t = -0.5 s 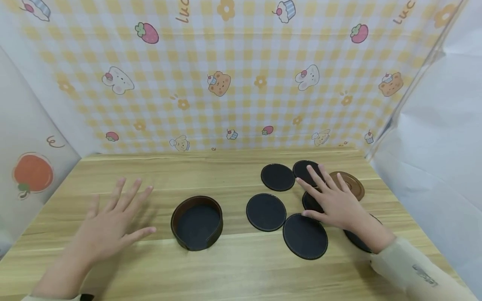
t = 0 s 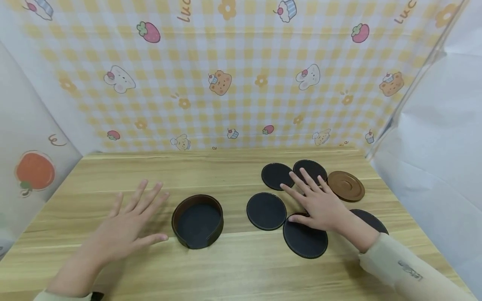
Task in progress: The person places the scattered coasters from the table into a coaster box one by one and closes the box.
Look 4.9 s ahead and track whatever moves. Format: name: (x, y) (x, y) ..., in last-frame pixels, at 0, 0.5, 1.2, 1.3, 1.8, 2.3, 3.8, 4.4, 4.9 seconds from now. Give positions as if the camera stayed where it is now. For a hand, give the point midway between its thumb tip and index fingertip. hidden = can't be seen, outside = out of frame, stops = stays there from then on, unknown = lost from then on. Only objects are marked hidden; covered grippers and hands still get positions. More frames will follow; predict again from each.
round black coaster: (267, 212) (267, 212) (267, 212) (267, 212) (267, 212) (265, 212) (247, 205) (227, 213) (210, 217)
left hand: (164, 215) (177, 219) (186, 221) stops
right hand: (283, 203) (270, 210) (259, 218) (259, 218) (258, 217) (258, 220) (240, 213) (221, 221) (203, 226)

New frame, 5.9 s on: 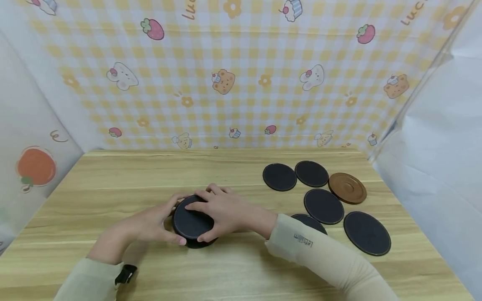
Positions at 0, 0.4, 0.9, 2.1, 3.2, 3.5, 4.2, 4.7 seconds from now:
round black coaster: (309, 222) (309, 222) (309, 222) (309, 222) (309, 222) (309, 222) (307, 236) (306, 235)
right hand: (187, 226) (188, 225) (195, 222) (234, 214) (283, 223) (292, 230) (300, 244) (298, 243)

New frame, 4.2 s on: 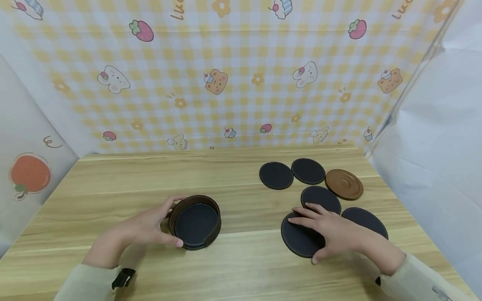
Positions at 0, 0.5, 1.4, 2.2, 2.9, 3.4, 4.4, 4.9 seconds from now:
round black coaster: (304, 234) (302, 233) (300, 230) (298, 228) (285, 228) (275, 227) (248, 226) (231, 227)
right hand: (297, 243) (295, 241) (293, 236) (290, 234) (280, 233) (270, 232) (242, 233) (226, 234)

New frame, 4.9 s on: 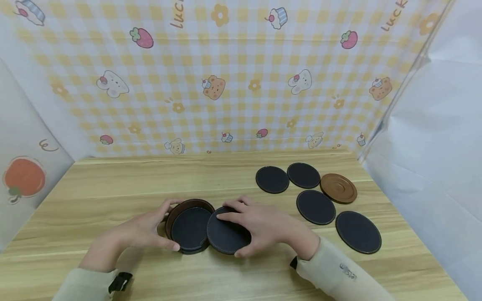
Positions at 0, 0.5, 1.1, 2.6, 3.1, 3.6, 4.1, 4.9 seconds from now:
round black coaster: (229, 230) (212, 231) (198, 227) (191, 229) stops
right hand: (223, 237) (206, 237) (191, 233) (182, 228) (189, 226) (205, 218) (230, 210) (259, 193)

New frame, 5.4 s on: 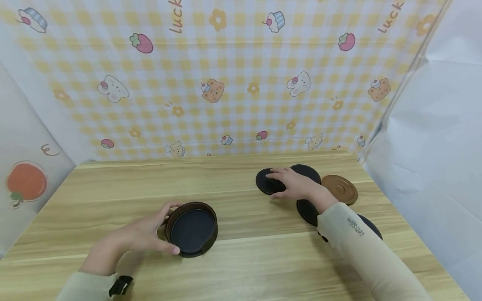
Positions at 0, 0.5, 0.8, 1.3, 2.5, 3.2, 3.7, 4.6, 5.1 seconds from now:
round black coaster: (272, 181) (272, 182) (272, 182) (272, 181) (271, 187) (267, 192) (263, 195) (240, 203) (228, 209)
right hand: (266, 187) (267, 184) (267, 184) (267, 185) (267, 190) (263, 196) (259, 199) (236, 209) (224, 216)

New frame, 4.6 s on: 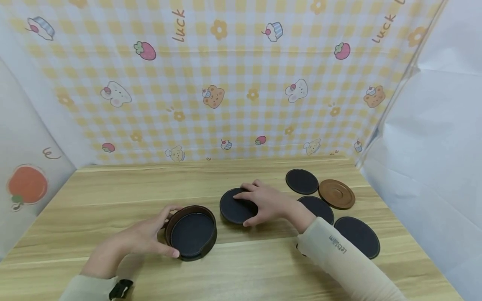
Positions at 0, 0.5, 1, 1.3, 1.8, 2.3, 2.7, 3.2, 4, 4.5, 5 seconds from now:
round black coaster: (240, 206) (227, 212) (211, 220) (199, 222) (189, 229) (188, 229) (191, 234) stops
right hand: (236, 212) (224, 219) (207, 226) (196, 230) (186, 236) (186, 236) (187, 235) (194, 231) (224, 224) (248, 225) (279, 221)

